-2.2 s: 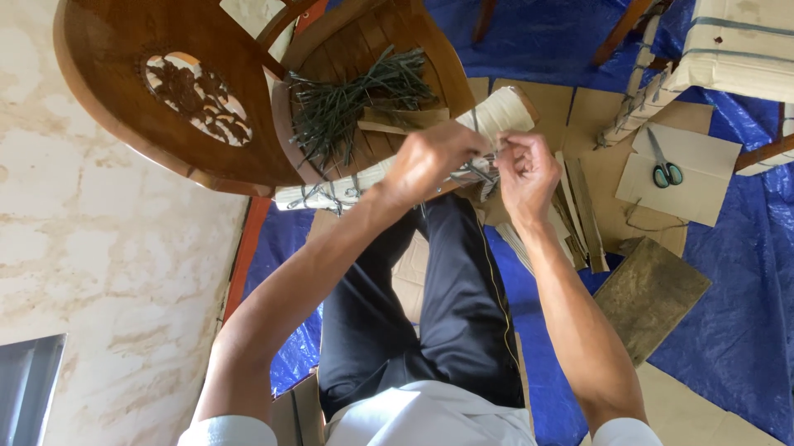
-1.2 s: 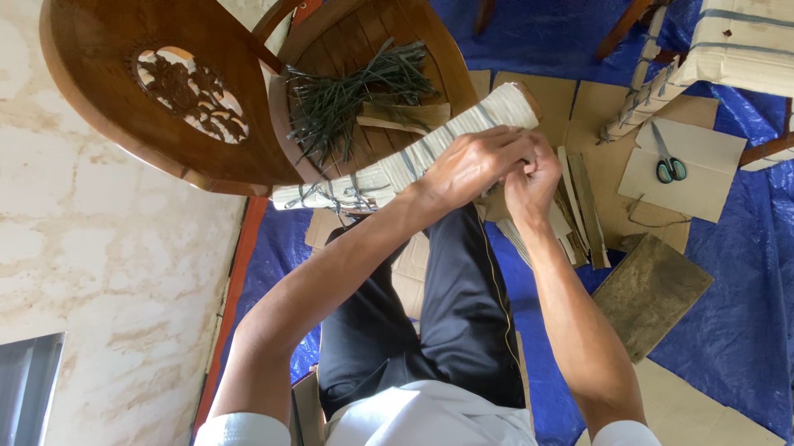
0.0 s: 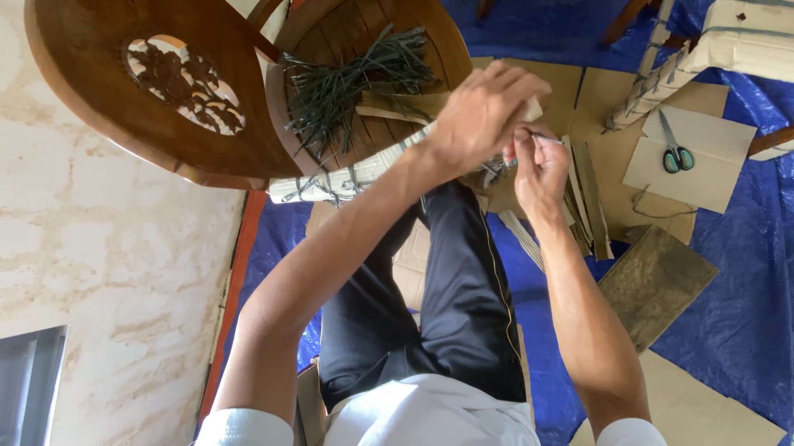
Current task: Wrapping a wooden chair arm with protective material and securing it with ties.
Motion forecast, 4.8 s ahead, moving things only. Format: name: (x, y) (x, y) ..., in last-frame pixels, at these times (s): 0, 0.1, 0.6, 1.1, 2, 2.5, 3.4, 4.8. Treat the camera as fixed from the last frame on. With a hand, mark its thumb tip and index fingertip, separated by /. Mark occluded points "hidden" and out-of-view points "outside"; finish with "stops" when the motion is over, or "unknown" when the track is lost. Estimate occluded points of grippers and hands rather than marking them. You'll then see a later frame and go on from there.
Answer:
gray tie string: (538, 138) (538, 137) (519, 146) (510, 121) (501, 131) (505, 122) (517, 120) (521, 131)
left hand: (533, 119)/(536, 100) (519, 118)/(519, 105) (516, 115)/(490, 119) (511, 121)/(496, 118) (488, 86)/(475, 87) (496, 132)/(489, 121) (508, 115)/(518, 112) (513, 121)/(521, 118)
right hand: (517, 133)/(509, 133) (515, 134)/(507, 127) (505, 131)/(515, 134) (500, 128)/(513, 130) (510, 149)/(511, 150) (511, 118)/(514, 116) (508, 132)/(509, 126) (519, 124)/(530, 127)

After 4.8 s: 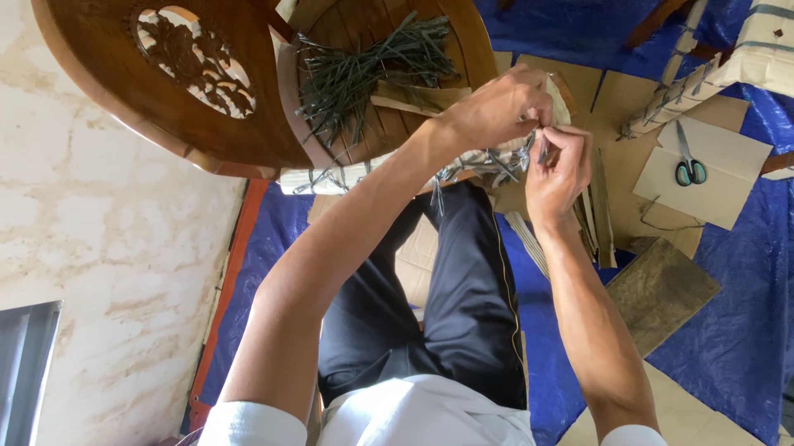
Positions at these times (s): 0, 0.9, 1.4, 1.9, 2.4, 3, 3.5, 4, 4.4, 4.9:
wooden armchair with carved back: (295, 77) (295, 77) (295, 77) (280, 109) (275, 91) stops
left hand: (532, 124)/(540, 122) (530, 119)/(533, 113) (513, 110)/(529, 90) (348, 158)/(339, 131) (357, 160)/(352, 152) stops
right hand: (538, 128)/(550, 133) (542, 141)/(552, 145) (536, 157)/(559, 141) (492, 65)/(492, 64) (456, 75)/(465, 101) (458, 77)/(466, 99) (456, 76)/(464, 96) (459, 73)/(466, 99) stops

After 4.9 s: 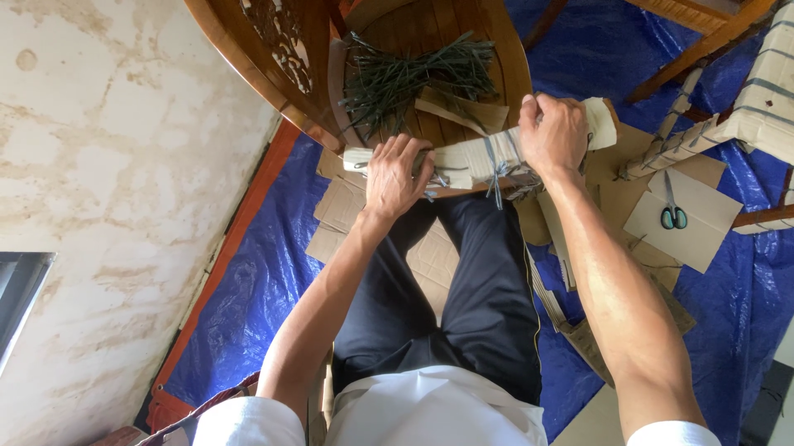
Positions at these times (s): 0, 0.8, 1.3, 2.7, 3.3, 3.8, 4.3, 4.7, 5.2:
left hand: (430, 154)/(425, 147) (419, 116)/(407, 119) stops

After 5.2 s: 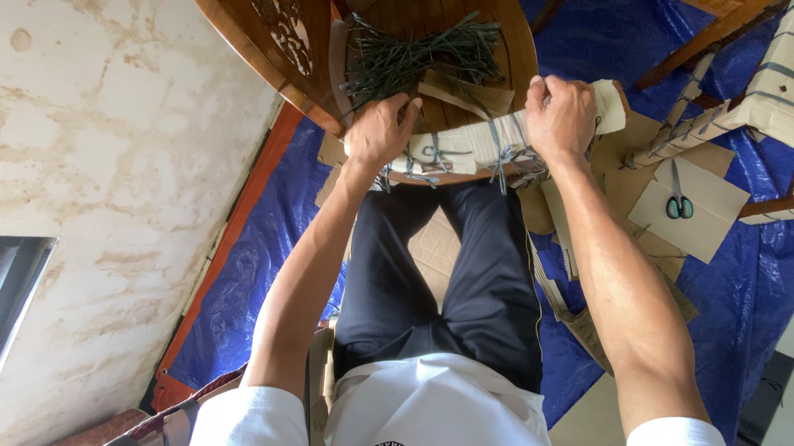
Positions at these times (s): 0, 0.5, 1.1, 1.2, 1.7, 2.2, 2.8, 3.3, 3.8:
wooden armchair with carved back: (366, 67) (366, 69) (370, 68) (373, 67) (367, 68) outside (371, 10) (380, 25) (354, 42)
left hand: (419, 100)/(407, 111) (419, 101)/(407, 114) (416, 95)/(407, 106) (416, 98)/(407, 106) (413, 98)/(404, 105) (418, 79)/(406, 78) (418, 135)/(408, 147) (452, 139)/(453, 141) (567, 140)/(563, 135)
right hand: (539, 78)/(543, 106) (539, 79)/(542, 107) (538, 74)/(540, 102) (538, 75)/(537, 105) (532, 76)/(536, 101) (560, 49)/(566, 77) (534, 97)/(540, 112) outside outside

